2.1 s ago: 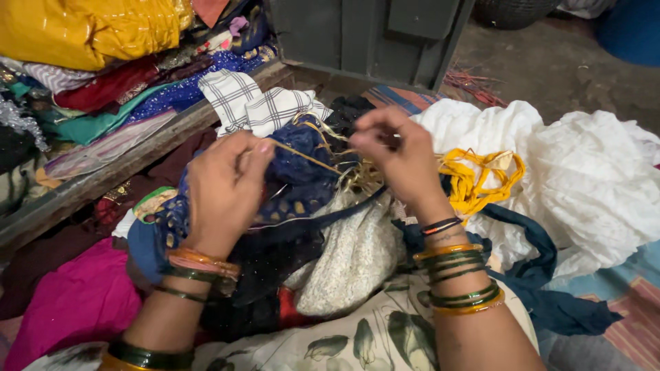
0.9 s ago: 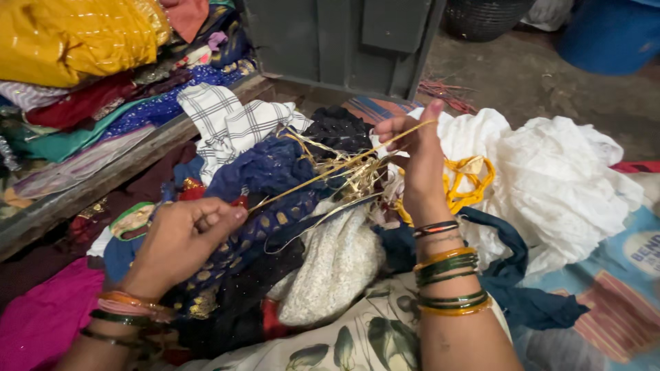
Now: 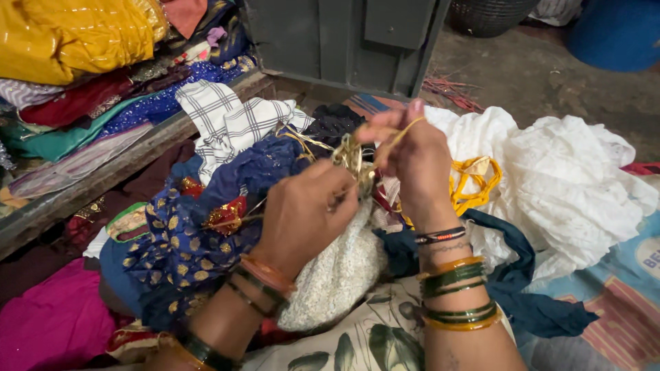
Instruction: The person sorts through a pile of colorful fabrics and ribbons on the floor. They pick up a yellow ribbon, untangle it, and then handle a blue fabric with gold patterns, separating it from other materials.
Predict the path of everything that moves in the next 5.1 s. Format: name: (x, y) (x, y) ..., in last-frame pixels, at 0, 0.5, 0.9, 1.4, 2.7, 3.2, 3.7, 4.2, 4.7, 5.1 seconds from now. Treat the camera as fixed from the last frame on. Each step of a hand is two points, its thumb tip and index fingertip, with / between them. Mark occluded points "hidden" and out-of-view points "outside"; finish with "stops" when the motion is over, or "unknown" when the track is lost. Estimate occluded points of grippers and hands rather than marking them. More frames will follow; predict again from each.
navy blue fabric with gold motifs: (206, 222) (206, 222) (206, 222) (243, 192) (208, 222) (208, 222) (207, 210) (256, 219) (256, 206) (185, 208)
tangled bunch of gold ribbons and cords: (356, 165) (310, 180) (333, 173) (373, 178) (339, 175) (340, 186) (317, 174) (316, 171) (314, 176) (312, 185)
left hand: (351, 191)/(343, 191) (302, 192)/(291, 161) (196, 158)/(197, 155) (270, 217)/(270, 208) (302, 191)/(298, 209) (268, 175)/(276, 177) (296, 187)/(290, 201) (261, 166)/(267, 187) (247, 162)/(230, 152) (296, 190)/(286, 183)
right hand: (421, 99)/(378, 121) (313, 188)/(297, 175) (340, 190)/(339, 175) (393, 170)/(394, 160) (331, 180)/(329, 163) (349, 160)/(350, 151) (320, 177)/(320, 169) (314, 176)/(321, 171) (303, 175)/(322, 180) (300, 178)/(313, 180)

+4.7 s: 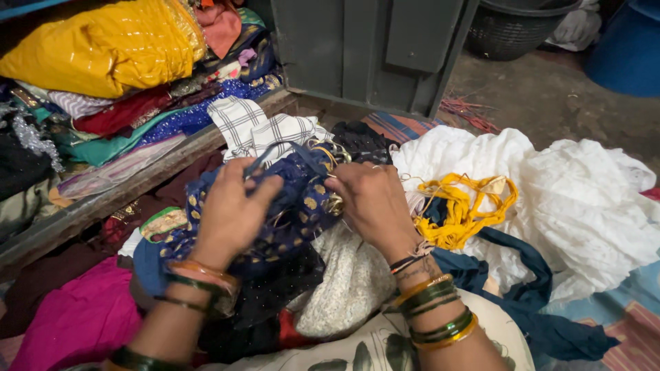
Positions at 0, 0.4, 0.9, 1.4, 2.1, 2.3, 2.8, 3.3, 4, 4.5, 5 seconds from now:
navy blue fabric with gold motifs: (278, 211) (216, 210) (264, 217) (225, 214) (291, 203) (240, 217) (285, 203) (299, 214) (294, 223) (286, 221) (247, 204)
tangled bunch of gold ribbons and cords: (335, 185) (334, 194) (321, 183) (340, 196) (355, 180) (346, 179) (406, 163) (361, 190) (408, 214) (364, 222) (397, 205)
left hand: (274, 170)/(258, 160) (319, 197)/(309, 190) (256, 161)/(265, 174) (320, 203)/(307, 200) (288, 205)/(254, 185) (342, 218)/(322, 210) (246, 186)/(249, 180) (290, 194)/(281, 164) (249, 224)/(270, 206) (261, 202)/(246, 156) (188, 142)/(191, 136)
right hand: (325, 183)/(343, 189) (323, 186)/(334, 189) (323, 187)/(333, 189) (351, 162)/(349, 180) (366, 145)/(374, 150) (333, 173)/(339, 172) (419, 142)/(426, 147) (352, 196)/(351, 181) (426, 155)/(430, 153) (358, 199)/(356, 180) (390, 173)/(395, 167)

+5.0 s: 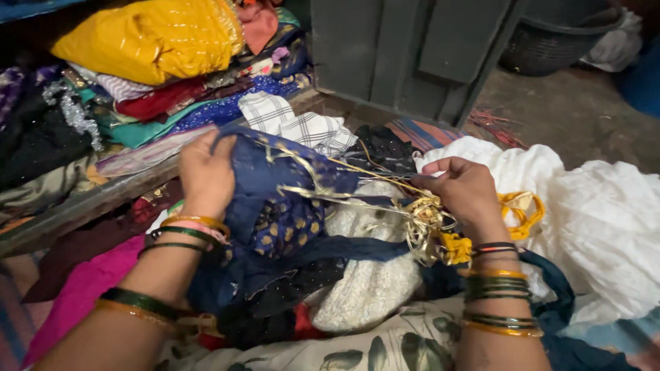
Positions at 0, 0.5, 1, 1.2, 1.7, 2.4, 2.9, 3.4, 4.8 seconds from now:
navy blue fabric with gold motifs: (278, 201) (255, 208) (220, 213) (202, 220) (243, 213) (288, 196) (292, 215) (298, 215) (273, 207)
tangled bunch of gold ribbons and cords: (425, 214) (357, 198) (351, 193) (302, 191) (329, 176) (379, 173) (369, 185) (358, 199) (410, 213)
left hand: (228, 138)/(231, 132) (181, 153)/(202, 163) (137, 201)/(117, 160) (108, 234)/(94, 197) (236, 168)/(245, 157) (285, 153)/(237, 122) (280, 192)/(280, 185) (291, 197)/(293, 172) (141, 148)/(150, 154)
right hand: (420, 182)/(425, 177) (449, 156)/(445, 147) (389, 165)/(380, 159) (472, 138)/(467, 135) (290, 212)/(294, 170) (414, 148)/(398, 152) (472, 160)/(477, 161) (392, 175)/(391, 161) (463, 161)/(464, 164)

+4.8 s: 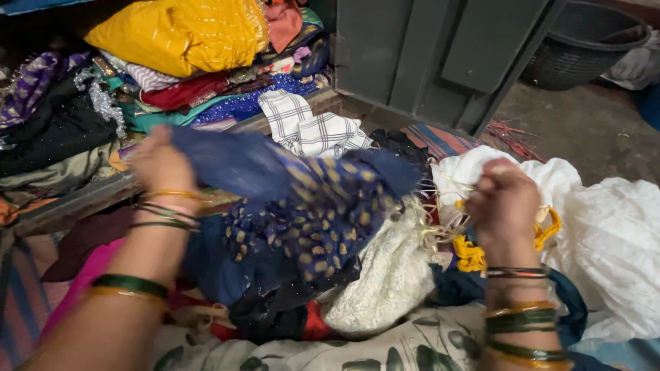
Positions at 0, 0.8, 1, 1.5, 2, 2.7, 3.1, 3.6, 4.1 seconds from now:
navy blue fabric with gold motifs: (289, 201) (288, 200) (244, 173) (251, 211) (241, 221) (226, 208) (262, 235) (303, 209) (303, 209)
tangled bunch of gold ribbons and cords: (428, 216) (391, 166) (424, 151) (406, 178) (381, 184) (365, 180) (366, 182) (340, 200) (392, 177)
left hand: (165, 134)/(173, 140) (252, 139)/(248, 132) (167, 124)/(157, 120) (208, 184)/(196, 154) (297, 192)/(298, 187) (305, 195)/(317, 161) (285, 185)/(274, 191) (272, 172)/(275, 177) (289, 150)/(276, 130)
right hand: (487, 168)/(489, 171) (422, 180)/(424, 171) (486, 166)/(488, 158) (437, 202)/(455, 163) (404, 177)/(401, 174) (388, 185)/(386, 157) (428, 191)/(423, 172) (428, 206)/(445, 155) (393, 184)/(387, 189)

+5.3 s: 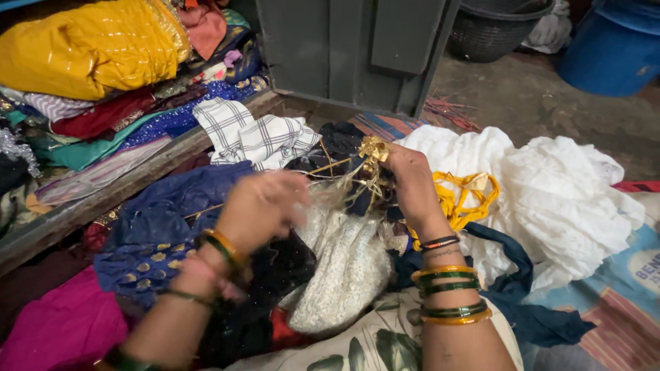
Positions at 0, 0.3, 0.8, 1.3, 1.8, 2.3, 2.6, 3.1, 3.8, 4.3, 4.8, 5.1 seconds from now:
tangled bunch of gold ribbons and cords: (371, 163) (354, 166) (369, 177) (374, 174) (408, 159) (335, 241) (314, 223) (328, 186) (365, 183) (378, 186) (378, 191) (351, 182)
left hand: (290, 204)/(304, 197) (347, 182)/(345, 171) (334, 195)/(324, 198) (341, 173)/(328, 172) (248, 136)/(238, 168) (249, 158)/(239, 183) (229, 148)/(226, 169) (306, 173)/(298, 173) (313, 204)/(297, 213) (349, 184)/(352, 178) (356, 179)/(353, 163) (320, 157)/(317, 153)
right hand: (390, 158)/(379, 169) (361, 170)/(352, 159) (396, 142)/(397, 135) (402, 134)/(401, 130) (454, 134)/(457, 129) (362, 190)/(364, 188) (325, 220)/(331, 210) (331, 176)/(343, 170) (429, 148)/(424, 147) (412, 142)/(405, 151) (398, 143)/(381, 141) (402, 142)/(393, 145)

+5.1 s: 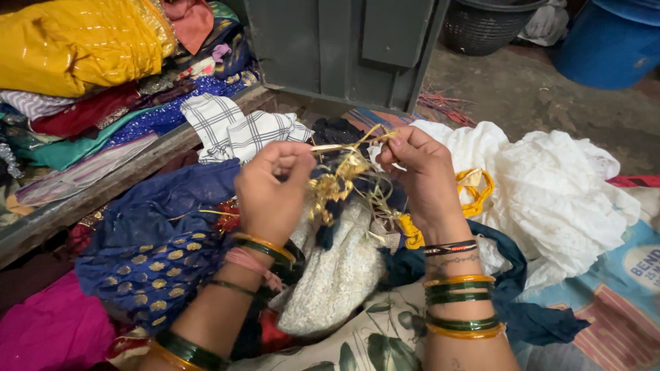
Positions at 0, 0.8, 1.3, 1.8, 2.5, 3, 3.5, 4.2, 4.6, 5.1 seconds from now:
tangled bunch of gold ribbons and cords: (342, 180) (344, 190) (346, 189) (364, 196) (371, 202) (360, 197) (361, 200) (334, 197) (356, 196) (343, 203)
left hand: (310, 155)/(308, 150) (311, 173)/(325, 174) (337, 190)/(329, 185) (322, 191)/(318, 189) (342, 206)/(347, 198) (264, 166)/(279, 191) (309, 200)/(306, 185) (275, 176)/(284, 180) (238, 197)/(241, 199) (337, 189)/(334, 184)
right hand: (396, 138)/(386, 142) (374, 159)/(372, 145) (350, 167)/(348, 182) (386, 148)/(380, 159) (397, 139)/(392, 148) (407, 146)/(404, 151) (409, 171)/(410, 150) (355, 182)/(358, 179) (387, 173)/(385, 176) (353, 178)/(349, 174)

